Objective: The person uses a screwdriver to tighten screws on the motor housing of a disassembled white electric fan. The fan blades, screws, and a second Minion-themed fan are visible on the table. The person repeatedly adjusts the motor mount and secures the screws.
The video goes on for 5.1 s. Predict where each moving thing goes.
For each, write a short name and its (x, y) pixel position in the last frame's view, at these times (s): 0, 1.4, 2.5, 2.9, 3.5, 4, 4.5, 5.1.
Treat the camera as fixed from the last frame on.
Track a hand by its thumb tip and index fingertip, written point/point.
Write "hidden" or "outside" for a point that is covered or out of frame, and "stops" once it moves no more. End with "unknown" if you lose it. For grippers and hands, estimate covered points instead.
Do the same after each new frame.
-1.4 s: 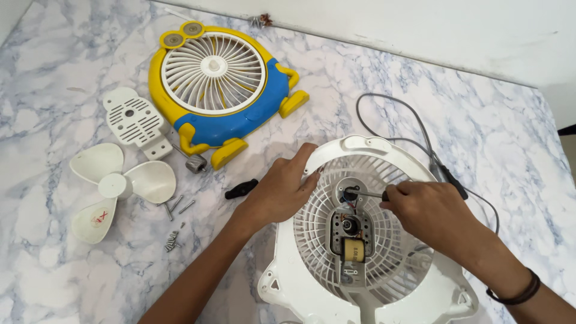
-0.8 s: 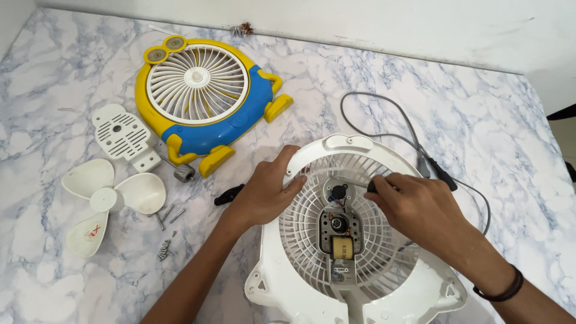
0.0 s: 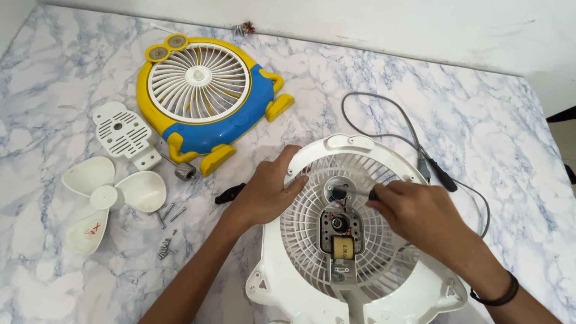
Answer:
white fan housing with motor: (349, 234) (347, 220) (368, 195) (350, 214) (348, 211) (348, 209) (345, 200) (363, 174)
black-handled screwdriver: (373, 194) (369, 176) (463, 177) (385, 209) (348, 209) (350, 215) (380, 191) (486, 208)
left hand: (305, 180)/(304, 155) (336, 158)/(343, 133) (340, 164)/(360, 132) (346, 167)/(354, 141) (339, 168)/(351, 139) (339, 168)/(351, 140) (335, 163)/(348, 136) (344, 160)/(359, 129)
right hand: (373, 205)/(382, 197) (354, 187)/(354, 170) (506, 131)/(489, 165) (380, 218)/(365, 212) (355, 219)/(333, 207) (358, 226)/(337, 213) (364, 204)/(352, 205) (486, 172)/(464, 177)

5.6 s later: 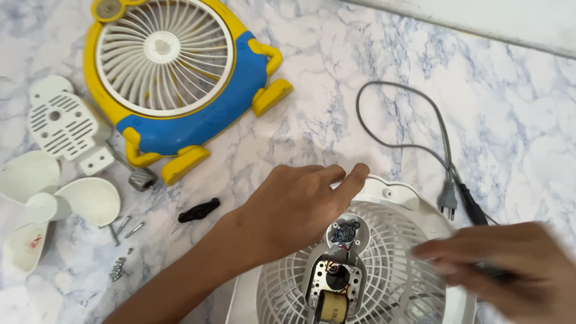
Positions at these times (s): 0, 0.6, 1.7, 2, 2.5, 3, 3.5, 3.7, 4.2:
white fan housing with motor: (347, 270) (339, 300) outside outside outside outside (340, 268) (337, 271) (354, 204)
black-handled screwdriver: (491, 270) (342, 256) (361, 278) (356, 282) (359, 287) outside (465, 222) (463, 216) (462, 207)
left hand: (332, 201)/(357, 164) (342, 209)/(358, 178) (392, 222)/(433, 177) (404, 246)/(498, 231) (398, 287)/(545, 314) (398, 236)/(454, 189) (293, 183)/(299, 145) (250, 202)/(265, 163) (100, 298)/(93, 288)
right hand: (447, 268)/(422, 252) (349, 272)/(328, 249) (374, 294)/(363, 259) (366, 292)/(379, 249) (366, 291)/(383, 250) outside (430, 231)/(438, 231) (428, 231)/(436, 217) (428, 213)/(445, 194)

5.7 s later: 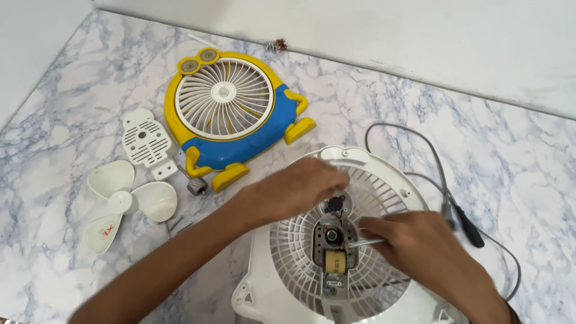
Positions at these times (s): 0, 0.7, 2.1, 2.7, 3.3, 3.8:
black-handled screwdriver: (369, 242) (325, 209) hidden (347, 201) (371, 230) (368, 232)
left hand: (339, 195)/(335, 191) (336, 185)/(335, 176) (321, 210)/(322, 204) (320, 184)/(324, 174) (331, 219)/(339, 196) (333, 218)/(340, 198)
right hand: (369, 242)/(355, 224) (334, 219)/(339, 215) (334, 215)/(335, 202) (340, 211)/(335, 202) (362, 236)/(355, 213) (362, 239)/(353, 209)

